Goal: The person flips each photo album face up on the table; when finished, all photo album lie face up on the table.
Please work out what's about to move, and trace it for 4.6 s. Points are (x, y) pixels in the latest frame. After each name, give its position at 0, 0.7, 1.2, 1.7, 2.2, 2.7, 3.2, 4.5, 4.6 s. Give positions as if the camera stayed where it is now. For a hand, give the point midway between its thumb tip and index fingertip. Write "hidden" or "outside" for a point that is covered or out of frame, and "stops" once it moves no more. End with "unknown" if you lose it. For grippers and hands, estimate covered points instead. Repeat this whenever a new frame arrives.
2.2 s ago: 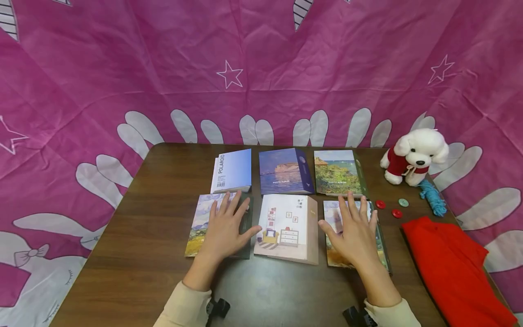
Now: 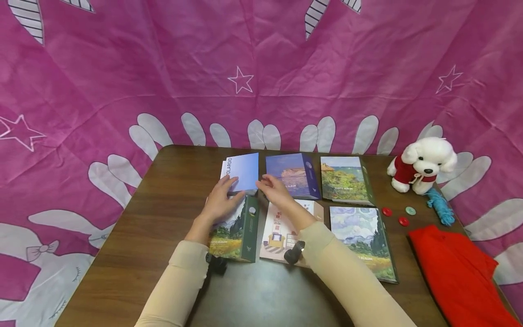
small blue Polaroid photo album: (241, 173) (246, 169) (255, 164) (246, 165) (241, 171) (244, 174) stops
left hand: (239, 185) (246, 178) (246, 165) (231, 163) (223, 170) (225, 175) (250, 168) (274, 179) (274, 179)
right hand: (257, 178) (257, 171) (259, 164) (249, 172) (251, 176) (259, 175) (294, 166) (312, 178) (311, 178)

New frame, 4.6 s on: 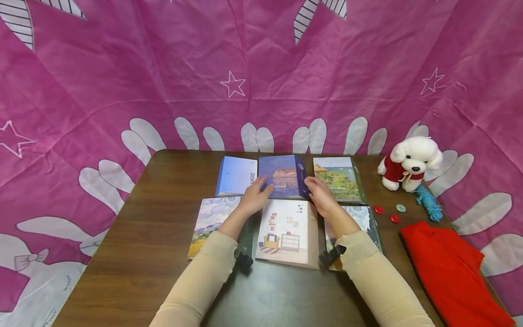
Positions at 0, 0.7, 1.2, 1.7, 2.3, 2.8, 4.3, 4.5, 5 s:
purple seascape photo album: (283, 176) (286, 173) (297, 166) (291, 166) (279, 165) (288, 171) (283, 177) stops
left hand: (268, 180) (278, 182) (290, 177) (281, 172) (268, 164) (268, 173) (301, 175) (310, 178) (323, 183)
right hand: (304, 179) (300, 178) (309, 165) (299, 164) (287, 176) (296, 181) (353, 169) (351, 175) (355, 176)

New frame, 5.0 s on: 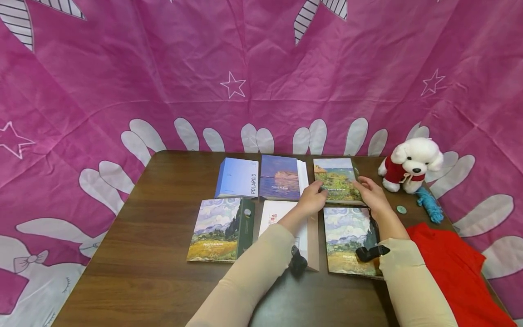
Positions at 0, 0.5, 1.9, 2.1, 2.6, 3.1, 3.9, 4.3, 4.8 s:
green coastal cliff photo album: (337, 181) (340, 181) (329, 170) (324, 170) (338, 180) stops
left hand: (323, 184) (329, 187) (327, 168) (321, 167) (322, 181) (316, 182) (292, 186) (269, 192) (242, 197)
right hand: (355, 178) (362, 179) (337, 170) (332, 175) (349, 178) (351, 176) (324, 181) (304, 193) (279, 200)

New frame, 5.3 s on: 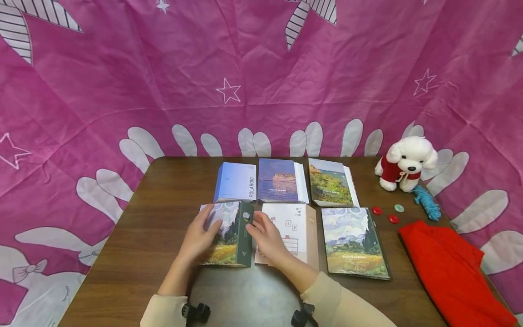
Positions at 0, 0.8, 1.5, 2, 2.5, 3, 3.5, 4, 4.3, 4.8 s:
wheat field painting photo album: (223, 233) (228, 233) (245, 224) (236, 221) (223, 221) (223, 227) (224, 231) stops
left hand: (215, 213) (214, 224) (231, 217) (229, 214) (210, 211) (202, 217) (200, 219) (208, 209) (227, 209) (255, 210)
right hand: (248, 218) (243, 223) (256, 210) (244, 209) (240, 219) (243, 222) (245, 224) (258, 216) (278, 209) (305, 213)

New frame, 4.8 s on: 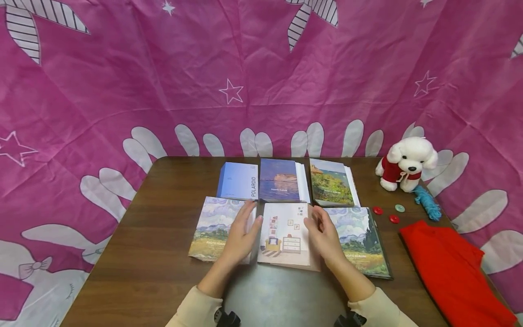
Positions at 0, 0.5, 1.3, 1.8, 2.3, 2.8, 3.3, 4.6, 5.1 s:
pink photo album with room illustration: (288, 235) (290, 235) (301, 223) (285, 220) (284, 227) (287, 231) stops
left hand: (257, 209) (274, 224) (288, 214) (271, 202) (264, 209) (264, 217) (263, 205) (330, 229) (344, 239)
right hand: (307, 212) (307, 215) (313, 198) (297, 203) (297, 210) (300, 212) (307, 209) (372, 209) (377, 217)

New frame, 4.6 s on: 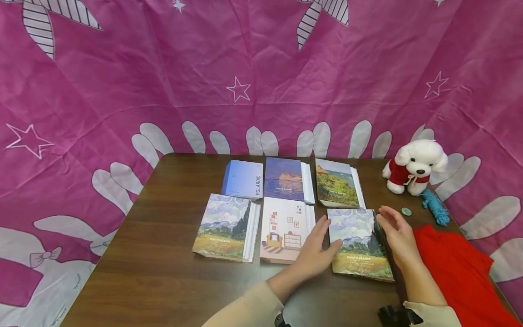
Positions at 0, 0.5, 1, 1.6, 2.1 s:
wheat field painting photo album: (360, 243) (364, 242) (368, 236) (361, 232) (348, 231)
left hand: (334, 229) (348, 240) (353, 240) (354, 227) (343, 223)
right hand: (378, 211) (382, 220) (384, 212) (368, 210) (354, 214)

